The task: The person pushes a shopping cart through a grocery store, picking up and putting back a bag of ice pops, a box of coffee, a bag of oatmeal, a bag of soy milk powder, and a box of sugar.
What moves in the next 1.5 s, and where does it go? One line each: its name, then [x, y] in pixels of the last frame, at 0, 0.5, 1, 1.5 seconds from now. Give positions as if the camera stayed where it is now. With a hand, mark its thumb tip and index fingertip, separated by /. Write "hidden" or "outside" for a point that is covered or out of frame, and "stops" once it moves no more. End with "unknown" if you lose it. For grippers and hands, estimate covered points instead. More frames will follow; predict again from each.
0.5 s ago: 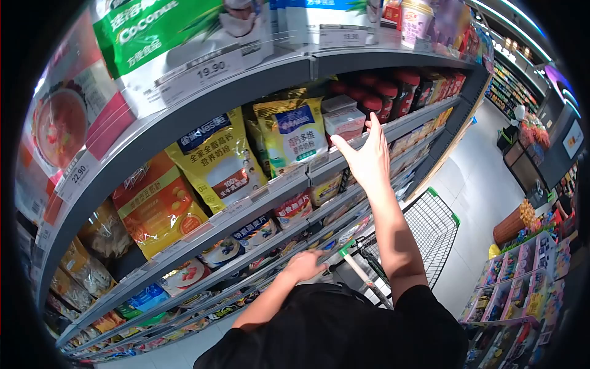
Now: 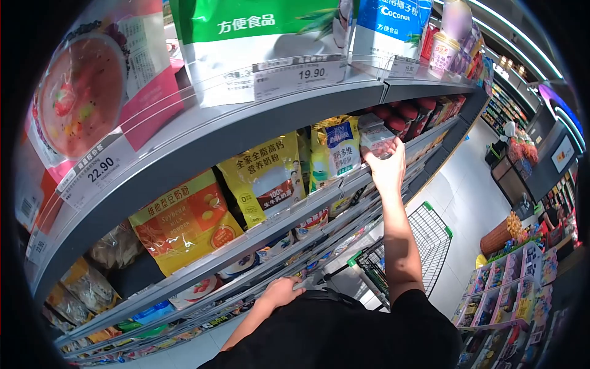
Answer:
white and orange Taikoo sugar box: [378, 142] [408, 146] [449, 223] [461, 238]
left hand: [304, 291]/[298, 282] [315, 284]/[315, 279] [433, 247]/[435, 240] [459, 247]/[454, 235]
right hand: [362, 149]/[395, 137] [412, 149]/[433, 139] [465, 222]/[442, 199] [462, 249]/[461, 232]

